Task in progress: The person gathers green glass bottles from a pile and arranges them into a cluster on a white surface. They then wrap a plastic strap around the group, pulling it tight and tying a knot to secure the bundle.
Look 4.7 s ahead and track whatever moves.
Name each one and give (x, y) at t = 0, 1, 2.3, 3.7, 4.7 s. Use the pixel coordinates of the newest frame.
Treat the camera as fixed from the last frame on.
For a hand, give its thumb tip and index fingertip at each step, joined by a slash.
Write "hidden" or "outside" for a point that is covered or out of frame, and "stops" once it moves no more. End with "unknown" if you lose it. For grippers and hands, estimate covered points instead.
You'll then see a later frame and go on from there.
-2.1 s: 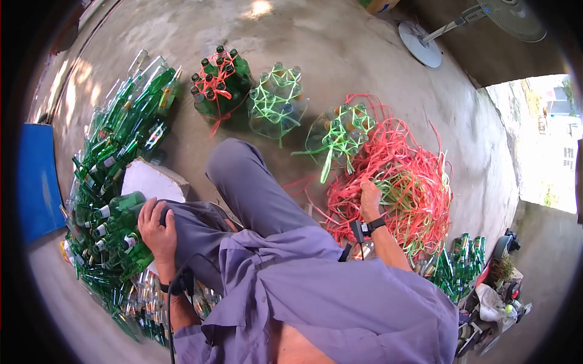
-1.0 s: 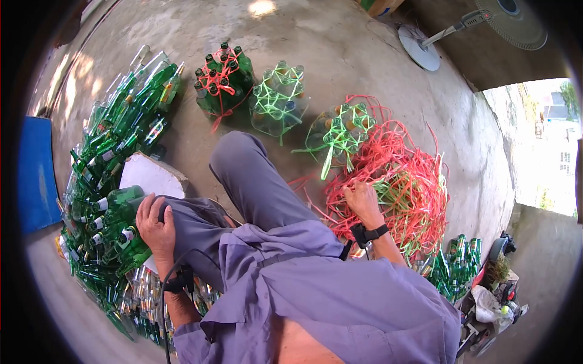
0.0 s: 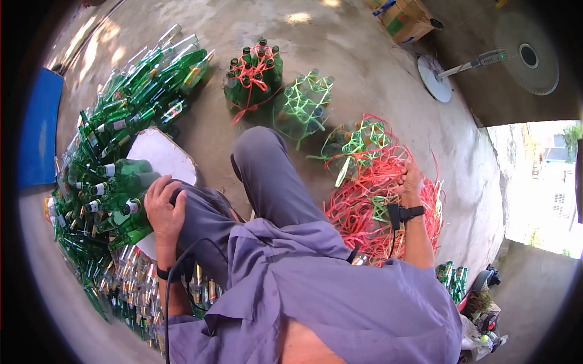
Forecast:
red plastic strap: (394, 175) (412, 153) (383, 186) (434, 130) (333, 136)
left hand: (182, 194)/(177, 186) (181, 194)/(177, 187) (180, 193)/(174, 182) (189, 185)/(185, 175) (331, 150)/(329, 142)
right hand: (406, 159)/(401, 161) (439, 140)/(434, 141) (381, 200)/(380, 203) (470, 79)/(468, 74) (321, 98)/(315, 104)

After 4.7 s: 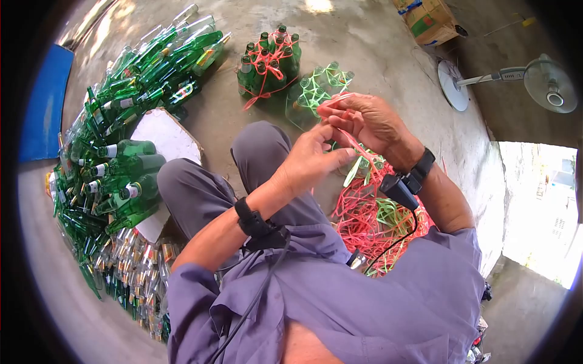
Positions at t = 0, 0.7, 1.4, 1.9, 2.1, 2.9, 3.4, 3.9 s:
red plastic strap: (351, 139) (331, 161) (352, 170) (351, 173) (364, 172) (295, 138) (217, 137) (207, 185)
left hand: (348, 154)/(346, 145) (323, 141)/(328, 135) (320, 154)/(326, 155) (328, 157)/(334, 156) (339, 170)/(338, 162) (226, 148)/(241, 137) (51, 189)/(50, 171) (72, 285)/(69, 279)
right hand: (343, 98)/(335, 103) (346, 106)/(336, 110) (369, 184)/(367, 192) (383, 216)/(378, 223) (365, 194)/(360, 200) (391, 142)/(374, 132) (411, 129)/(404, 126) (383, 105)/(373, 102)

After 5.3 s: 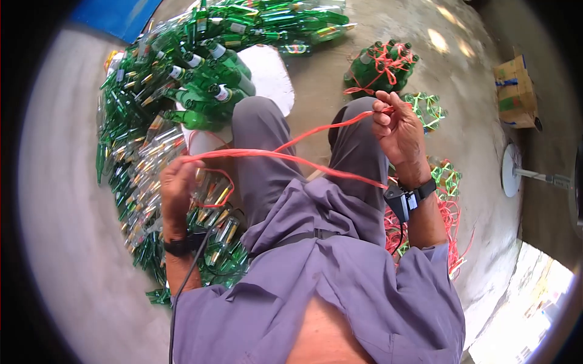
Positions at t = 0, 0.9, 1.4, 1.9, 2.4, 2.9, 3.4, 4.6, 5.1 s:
red plastic strap: (273, 153) (264, 149) (271, 146) (236, 188) (243, 160) (283, 161) (295, 154) (220, 166) (186, 202)
left hand: (190, 164)/(198, 167) (209, 190)/(211, 177) (284, 200)/(285, 199) (170, 193)/(176, 192) (286, 213)/(289, 193) (260, 152)/(263, 143) (286, 160)/(289, 153) (196, 153)/(204, 149) (158, 187)/(166, 191)
right hand: (398, 94)/(380, 94) (348, 83)/(331, 89) (350, 86)/(333, 93) (346, 87)/(329, 92) (331, 90)/(316, 98) (318, 106)/(305, 113) (296, 113)/(285, 119) (203, 120)/(194, 130) (227, 211)/(230, 203)

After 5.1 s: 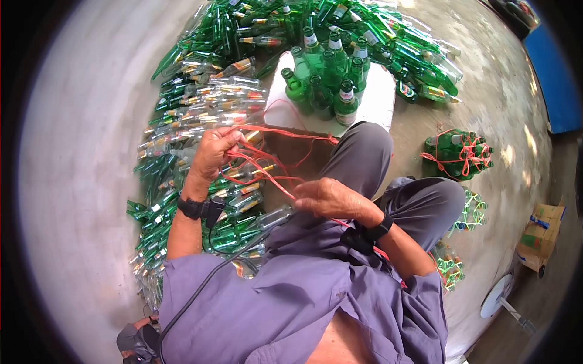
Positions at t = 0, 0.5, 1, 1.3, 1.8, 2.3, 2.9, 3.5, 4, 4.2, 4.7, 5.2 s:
red plastic strap: (260, 166) (241, 186) (232, 171) (232, 152) (227, 136) (208, 142) (201, 98) (237, 95) (267, 95) (272, 90) (292, 49) (266, 106)
left hand: (238, 132)/(242, 141) (200, 142)/(205, 148) (183, 136)/(188, 141) (188, 129)/(194, 135) (182, 121)/(190, 125) (176, 106)/(185, 104) (181, 102)/(195, 101) (175, 73)/(187, 71) (184, 87)/(186, 95) (180, 86)/(182, 92) (201, 66)/(198, 73) (271, 73)/(269, 83)
right hand: (299, 201)/(300, 194) (331, 222)/(331, 218) (351, 202)/(353, 203) (357, 172)/(358, 174) (345, 138)/(346, 145) (325, 213)/(325, 211) (268, 152)/(263, 123) (305, 135)/(306, 142) (389, 118)/(386, 131) (410, 116)/(408, 129) (436, 63)/(434, 73) (386, 72)/(386, 76)

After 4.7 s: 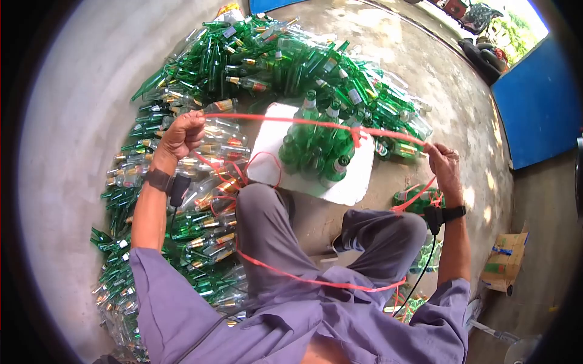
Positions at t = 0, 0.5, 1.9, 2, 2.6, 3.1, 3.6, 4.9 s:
red plastic strap: (305, 122) (254, 162) (278, 176) (279, 177) (283, 189) stops
left hand: (202, 115)/(197, 122) (262, 127)/(257, 137) (280, 185)/(280, 191) (280, 185)/(281, 191) (287, 186)/(286, 194) (284, 186)/(281, 195) (280, 184)/(280, 190) (284, 185)/(283, 193)
right hand: (427, 146)/(423, 154) (371, 138)/(370, 141) (319, 194)/(316, 194) (315, 192)/(311, 193) (295, 185)/(288, 189) (289, 190)/(285, 191) (290, 189)/(287, 190) (285, 191)/(283, 195)

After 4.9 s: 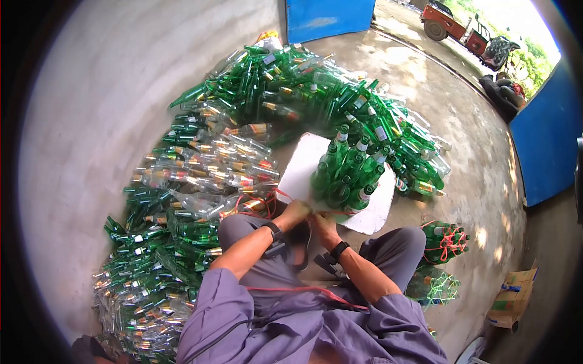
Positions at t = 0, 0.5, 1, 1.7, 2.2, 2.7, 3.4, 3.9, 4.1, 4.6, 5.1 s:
red plastic strap: (308, 209) (307, 205) (307, 207) (310, 206) (306, 199) stops
left hand: (311, 208)/(309, 215) (307, 209)/(308, 214) (310, 200)/(310, 202) (307, 207)/(308, 207) (299, 191)/(302, 192) (302, 187)/(304, 185) (292, 190)/(295, 191) (286, 189)/(288, 191) (289, 187)/(292, 185) (298, 181)/(296, 184) (302, 195)/(301, 199)
right hand: (311, 214)/(308, 217) (309, 218)/(306, 215) (302, 222)/(299, 219) (313, 206)/(311, 209) (311, 200)/(307, 202) (306, 196)/(305, 199) (310, 194)/(309, 195) (313, 195)/(310, 198) (310, 197)/(310, 197) stops

